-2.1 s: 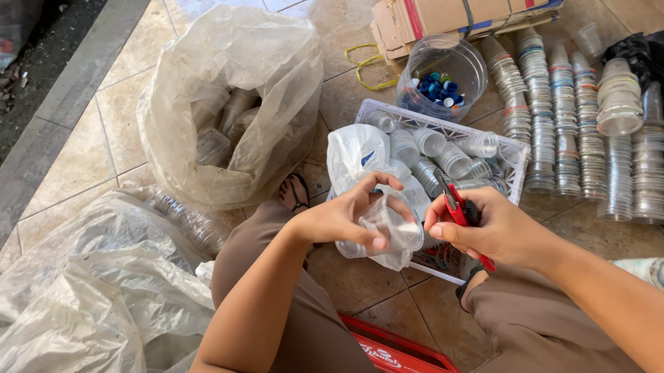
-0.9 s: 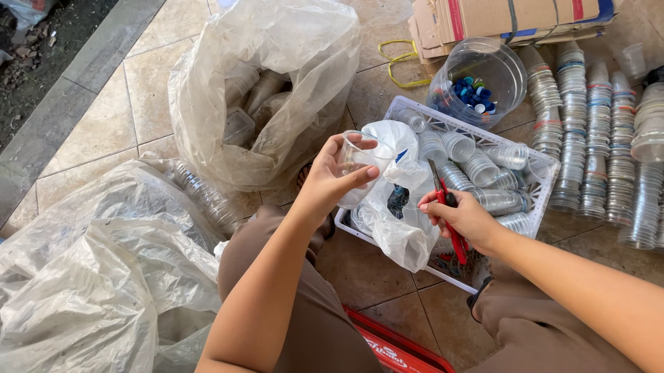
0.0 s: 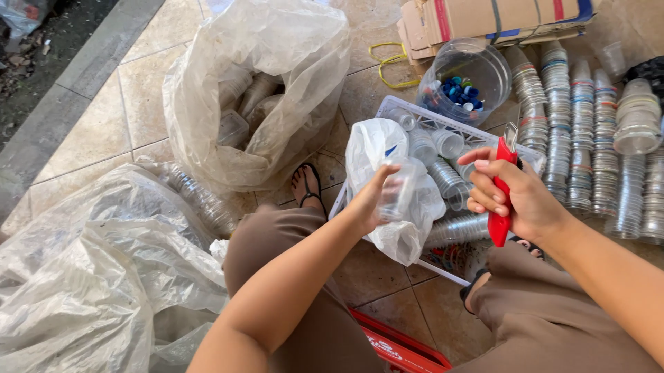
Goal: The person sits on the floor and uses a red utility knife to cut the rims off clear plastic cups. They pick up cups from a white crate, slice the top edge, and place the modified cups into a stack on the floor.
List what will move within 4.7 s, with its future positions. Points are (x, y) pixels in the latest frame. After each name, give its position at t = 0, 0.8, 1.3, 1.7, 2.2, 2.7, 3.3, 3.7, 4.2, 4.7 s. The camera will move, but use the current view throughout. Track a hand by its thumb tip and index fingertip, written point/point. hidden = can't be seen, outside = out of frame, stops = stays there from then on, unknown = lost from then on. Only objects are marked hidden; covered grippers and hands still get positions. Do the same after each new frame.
red utility knife: (503, 186) (544, 196) (547, 200) (550, 197) (551, 202) (580, 209) (582, 210) (566, 220) (564, 213) (539, 215)
clear plastic cup: (396, 192) (386, 202) (386, 241) (386, 203) (460, 169) (501, 193) (498, 246) (480, 261) (487, 226) (474, 229)
left hand: (396, 169)/(406, 181) (397, 181)/(393, 197) (409, 242)/(395, 246) (403, 182)/(396, 191) (477, 211)/(449, 139) (515, 220)/(482, 157) (478, 279)/(508, 242) (481, 268)/(507, 266) (469, 259)/(498, 210) (467, 251)/(483, 218)
right hand: (482, 164)/(464, 164) (526, 177)/(509, 175) (528, 176)/(513, 174) (532, 173)/(516, 172) (530, 196)/(532, 186) (537, 214)/(534, 186) (539, 225)/(525, 200) (519, 249)/(515, 235) (570, 207)/(547, 191) (513, 239)/(508, 223)

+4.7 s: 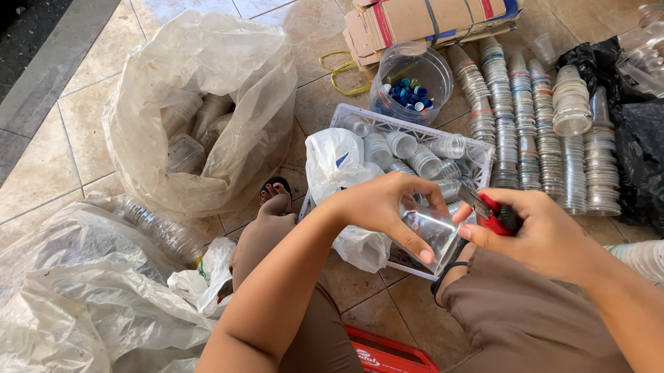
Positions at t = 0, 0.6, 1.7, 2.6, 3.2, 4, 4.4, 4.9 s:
red utility knife: (490, 212) (506, 193) (470, 230) (467, 225) (467, 226) (465, 224) (464, 225) (468, 217)
clear plastic cup: (431, 234) (432, 169) (390, 140) (388, 142) (384, 138) (381, 137) (378, 136) (387, 138)
left hand: (424, 259)/(437, 223) (425, 156)/(432, 153) (392, 139)/(392, 118) (394, 138)/(382, 118) (391, 135)/(373, 114) (395, 138)/(370, 119) (392, 133)/(367, 119) (382, 139)/(376, 114)
right hand: (469, 239)/(463, 223) (472, 205)/(473, 177) (461, 205)/(441, 205) (455, 204)/(445, 213) (454, 205)/(447, 218) (450, 204)/(437, 210) (449, 206)/(435, 209) (456, 201)/(443, 192)

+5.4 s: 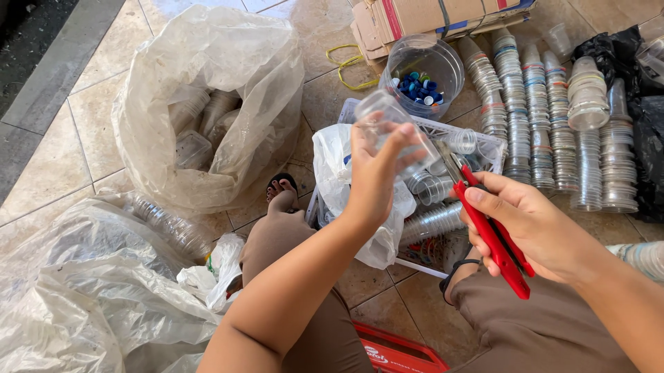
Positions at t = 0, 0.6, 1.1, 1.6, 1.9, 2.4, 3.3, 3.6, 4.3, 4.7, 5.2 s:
red utility knife: (486, 220) (484, 216) (503, 197) (498, 194) (511, 202) (522, 194) (517, 157) (448, 209) (431, 204) (436, 172) outside
clear plastic cup: (396, 135) (395, 133) (396, 130) (433, 160) (436, 173) (428, 167) (402, 149) (377, 138) (364, 152) (414, 168) outside
left hand: (405, 131)/(384, 107) (407, 132)/(383, 108) (403, 130)/(391, 108) (438, 156)/(443, 140) (434, 154)/(449, 157) (425, 145)/(439, 150) (415, 145)/(394, 138) (395, 160)/(358, 111) (389, 166)/(343, 119) (405, 218)/(396, 135) (438, 217)/(418, 122)
right hand: (474, 193)/(459, 201) (473, 189)/(455, 198) (474, 199)/(470, 175) (469, 205)/(469, 204) (477, 199)/(473, 196) (486, 194)/(483, 191) (481, 162)/(487, 163) (419, 194)/(420, 193) (403, 189)/(404, 185) (411, 194)/(422, 164) outside

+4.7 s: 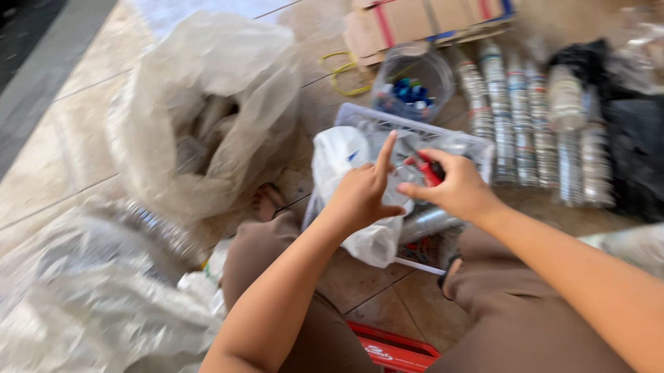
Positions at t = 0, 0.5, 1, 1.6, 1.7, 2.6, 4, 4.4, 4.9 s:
red utility knife: (428, 169) outside outside outside (656, 368) (616, 167) (489, 159) (528, 173) (502, 183)
clear plastic cup: (407, 166) outside outside (604, 361) (600, 356) hidden hidden hidden hidden
clear plastic cup: hidden hidden hidden hidden hidden hidden (421, 163) (447, 175) (433, 191)
left hand: (399, 215)/(389, 133) (432, 212)/(412, 119) (409, 168)/(397, 127) (405, 169)/(402, 135) (406, 170)/(403, 137) (409, 214)/(411, 200) (407, 167)/(410, 166) (433, 187)/(448, 187) (454, 233)/(433, 146)
right hand: (405, 190)/(415, 162) outside outside (629, 370)/outside (629, 363)/outside (572, 184)/(595, 144) (486, 170)/(494, 166) (492, 156)/(495, 168) (464, 192)/(478, 194)

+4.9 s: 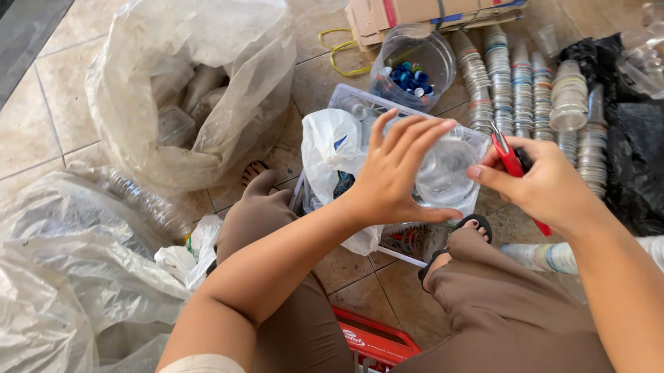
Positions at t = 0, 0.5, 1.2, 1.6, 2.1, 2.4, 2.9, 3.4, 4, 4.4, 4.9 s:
red utility knife: (514, 168) (502, 165) (514, 165) (517, 154) (501, 165) (499, 169) (486, 175) (484, 169) (482, 186) (482, 175) (477, 175)
clear plastic cup: (444, 172) (437, 168) (437, 174) (424, 154) (424, 156) (424, 153) (426, 157) (421, 146) (415, 129) (428, 144) (426, 146)
left hand: (462, 214)/(450, 124) (460, 201)/(439, 126) (460, 195)/(432, 130) (435, 185)/(425, 100) (440, 174)/(433, 108) (439, 170)/(432, 104) (441, 173)/(433, 108) (435, 159)/(423, 97) (434, 145)/(415, 80) (445, 149)/(425, 90) (446, 146)/(420, 104)
right hand: (474, 176)/(488, 178) (463, 169)/(472, 171) (528, 136)/(498, 171) (497, 155)/(516, 148) (485, 160)/(508, 163) (486, 162)/(507, 167) (469, 174)/(487, 180) (471, 170)/(482, 181) (472, 161)/(474, 188) (449, 167)/(451, 168) (448, 167)/(445, 170)

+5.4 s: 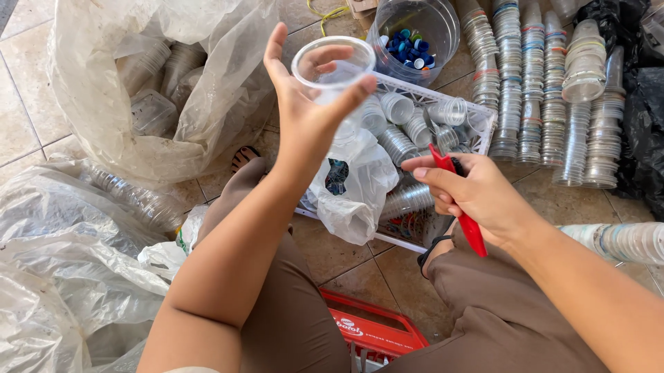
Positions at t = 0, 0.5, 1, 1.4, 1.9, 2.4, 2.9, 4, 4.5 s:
red utility knife: (456, 195) (484, 175) (502, 160) (493, 140) (483, 167) (479, 175) (474, 171) (489, 163) (494, 150)
clear plastic cup: (332, 75) (420, 138) (432, 164) (429, 170) (418, 147) (417, 142) (418, 145) (431, 154) (447, 179)
left hand: (367, 89)/(279, 29) (430, 185)/(423, 98) (414, 202)/(444, 125) (438, 158)/(440, 148) (415, 135)/(415, 132) (417, 136)/(418, 132) (419, 137)/(424, 129) (424, 137)/(427, 133) (445, 155)/(444, 154)
right hand: (420, 176)/(409, 171) (466, 141)/(451, 136) (468, 144)/(469, 140) (458, 154)/(461, 152) (477, 142)/(453, 145) (454, 178)/(462, 165) (449, 179)/(463, 173) (456, 159)/(473, 134) (466, 161)/(469, 160)

